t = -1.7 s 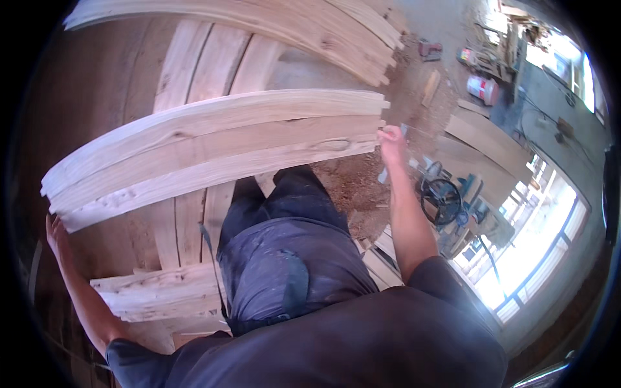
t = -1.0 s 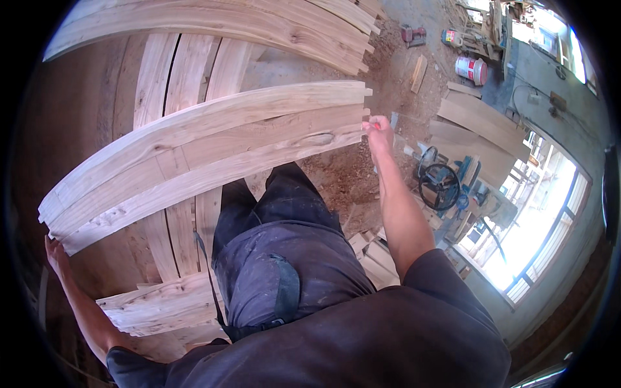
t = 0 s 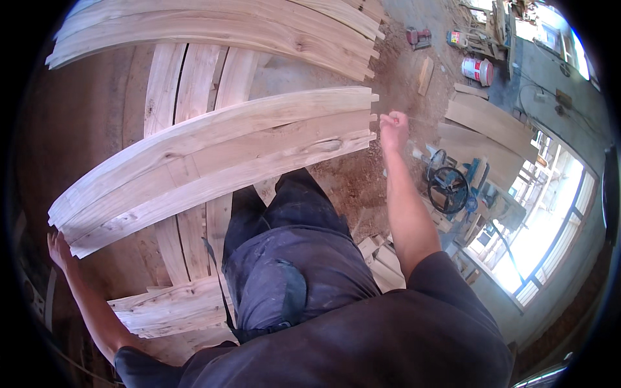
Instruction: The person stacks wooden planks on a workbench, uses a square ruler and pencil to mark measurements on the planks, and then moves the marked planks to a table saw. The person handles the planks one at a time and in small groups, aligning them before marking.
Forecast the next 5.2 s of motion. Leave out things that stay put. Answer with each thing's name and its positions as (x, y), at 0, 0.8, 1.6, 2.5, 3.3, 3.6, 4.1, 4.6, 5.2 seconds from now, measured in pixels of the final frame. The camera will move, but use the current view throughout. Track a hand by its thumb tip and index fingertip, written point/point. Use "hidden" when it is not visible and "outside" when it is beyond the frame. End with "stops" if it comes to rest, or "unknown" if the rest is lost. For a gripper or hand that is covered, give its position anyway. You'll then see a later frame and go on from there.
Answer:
metal try square: hidden hidden hidden (217, 333) (217, 333) (217, 333) (213, 324) (221, 333) (290, 338)
left hand: (60, 235)/(53, 230) (62, 224)/(57, 214) (62, 229)/(57, 222) (251, 297)/(242, 303) (295, 288)/(288, 290) (235, 309)/(229, 307) (215, 317)/(212, 315) (229, 310)/(223, 307) (274, 321)/(264, 324)
right hand: (383, 120)/(389, 115) (382, 105)/(384, 97) (382, 107)/(385, 97) (403, 110)/(405, 103) (387, 123)/(383, 123) (403, 167)/(401, 166) (409, 200)/(408, 199) (395, 214)/(394, 214) (383, 165)/(381, 161)

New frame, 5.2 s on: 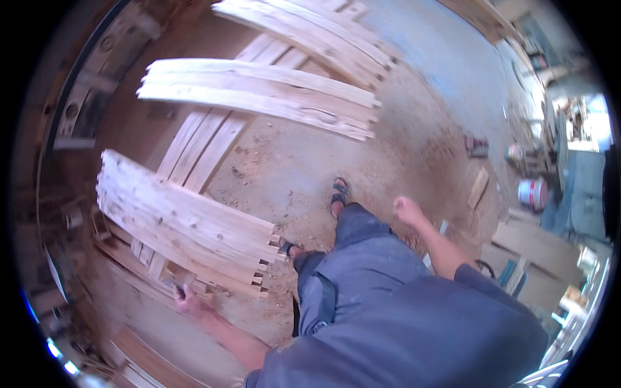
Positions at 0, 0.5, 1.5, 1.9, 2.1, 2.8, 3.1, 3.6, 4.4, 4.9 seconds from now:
metal try square: (180, 292) (233, 119) (238, 75) (226, 81) (227, 80) (241, 83) (240, 88) (243, 89) (246, 92) (247, 94)
red pencil: hidden (385, 131) (392, 116) (391, 127) (396, 127) (273, 93) (266, 91) (242, 88) (245, 56) (252, 68)
left hand: (188, 281)/(179, 278) (247, 164)/(242, 150) (233, 107)/(236, 95) (222, 117)/(227, 105) (217, 115)/(223, 105) (208, 107)/(217, 102) (206, 112)/(215, 106) stops
right hand: (397, 210)/(397, 206) (377, 145)/(384, 134) (381, 122)/(388, 116) (387, 124)/(389, 124) (391, 124)/(394, 123) (269, 107)/(268, 101) (260, 104)/(260, 98) (240, 100)/(238, 95) (244, 59)/(247, 57) (216, 118)/(218, 127)

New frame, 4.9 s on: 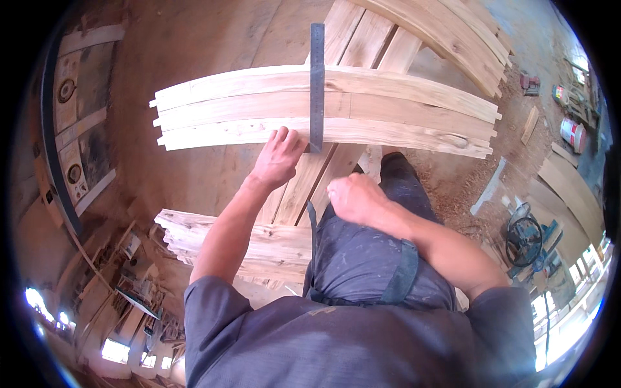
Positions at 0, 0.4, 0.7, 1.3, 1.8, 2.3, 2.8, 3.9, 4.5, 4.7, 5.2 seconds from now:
metal try square: (317, 95) (333, 97) (345, 98) (342, 98) (341, 98) (341, 97) (269, 161) (275, 185) stops
red pencil: (366, 107) (384, 126) (388, 147) (389, 144) (384, 125) (360, 128) (398, 130) hidden hidden hidden hidden
pale curved wooden plank: (334, 80) (334, 80) (334, 80) (334, 80) (334, 80) (334, 80) (334, 80) (334, 80) (334, 80) (320, 88) (338, 95)
left hand: (291, 157)/(302, 144) (305, 158)/(316, 145) (315, 157)/(327, 146) (316, 156)/(326, 145) (316, 158)/(324, 146) (315, 156)/(325, 145) (308, 199)/(305, 183) (160, 130)/(149, 122) (151, 124)/(141, 121) (149, 115)/(140, 112) (164, 95)/(149, 101)
right hand: (334, 188)/(339, 194) (391, 134)/(385, 127) (393, 152)/(389, 147) (396, 150)/(392, 140) (390, 134)/(389, 121) (367, 148)/(360, 134) (406, 146)/(401, 136) (489, 146)/(495, 143) (496, 144)/(502, 143) (493, 132)/(495, 126) (495, 131)/(498, 128)

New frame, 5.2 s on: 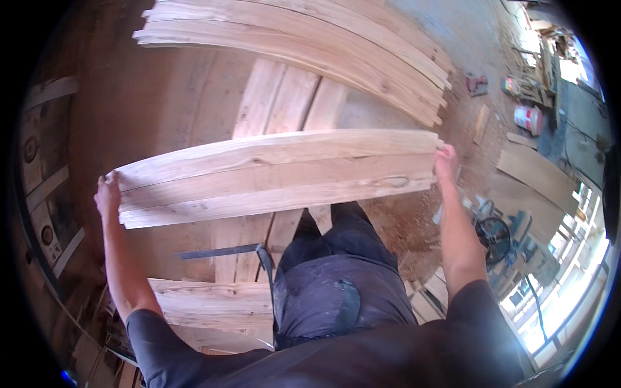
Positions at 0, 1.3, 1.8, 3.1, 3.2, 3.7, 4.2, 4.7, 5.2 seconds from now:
red pencil: hidden (387, 137) hidden (509, 172) (502, 164) (494, 158) (590, 196) (453, 141) (384, 91)
pale curved wooden plank: (272, 150) (267, 135) (267, 135) (311, 118) (297, 113) (206, 109) (408, 118) (342, 104) (334, 80)
left hand: (112, 173)/(101, 178) (239, 223)/(217, 211) (284, 243)/(259, 235) (344, 147)/(342, 140) (342, 149)/(335, 138) (384, 289)/(292, 291) (489, 204)/(504, 203) (407, 166)/(421, 145) (261, 184)/(262, 183)
right hand: (437, 151)/(440, 146) (385, 160)/(384, 146) (434, 141)/(437, 131) (494, 186)/(503, 169) (489, 183)/(496, 166) (485, 171)/(489, 157) (550, 195)/(576, 213) (440, 183)/(450, 155) (361, 129)/(373, 103)

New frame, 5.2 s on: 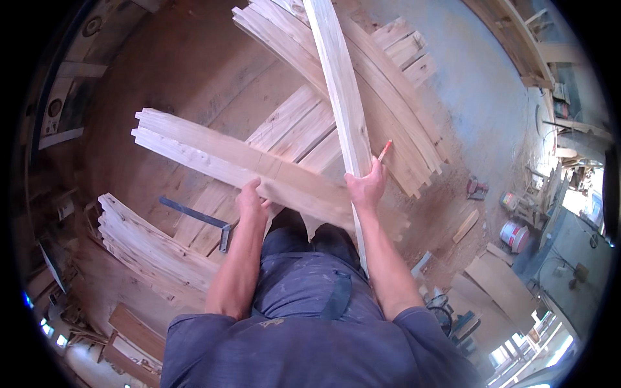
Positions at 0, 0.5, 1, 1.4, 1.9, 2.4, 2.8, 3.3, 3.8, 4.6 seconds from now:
metal try square: (201, 216) (201, 216) (197, 210) (243, 189) (338, 152) (294, 113) (298, 113) (303, 117) (294, 118) (291, 120)
red pencil: (384, 152) (379, 121) (402, 168) (412, 186) (401, 125) (369, 95) (366, 93) (363, 99) (360, 98) hidden
pale curved wooden plank: (354, 131) (346, 106) stops
tan curved wooden plank: (272, 169) (315, 99) stops
knotty curved wooden plank: (262, 187) (303, 116) stops
left hand: (259, 177)/(259, 179) (296, 134)/(294, 134) (214, 208)/(206, 214) (238, 205)/(239, 197) (293, 147)/(299, 141) (332, 110)/(332, 105) (329, 116)/(324, 108) (329, 120)/(323, 112) (324, 121)/(320, 114) (323, 120)/(316, 114)
right hand: (354, 173)/(372, 158) (347, 145)/(369, 128) (384, 193)/(395, 170) (396, 208)/(404, 189) (393, 133)/(398, 124) (359, 105)/(364, 97) (353, 108)/(360, 96) (351, 113)/(358, 101) (345, 114)/(354, 100) unknown

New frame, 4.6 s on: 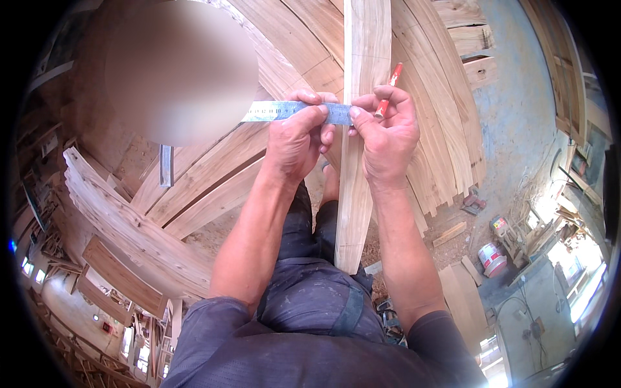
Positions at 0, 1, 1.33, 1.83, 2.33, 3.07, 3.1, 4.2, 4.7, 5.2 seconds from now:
metal try square: (257, 112) (244, 73) (245, 72) (241, 64) (246, 109) (253, 86) (253, 86) (256, 85) (252, 85) (250, 59)
red pencil: hidden (391, 138) (397, 144) (397, 114) (391, 148) (383, 114) (384, 115) (380, 117) (395, 142) (405, 100)
left hand: (322, 109)/(314, 96) (333, 63)/(324, 48) (336, 61)/(327, 48) (335, 54)/(324, 38) (336, 99)/(324, 80) (342, 76)/(325, 62) (342, 76)/(325, 62) (334, 76)/(321, 62) (335, 75)/(320, 61) (335, 47)/(320, 34)

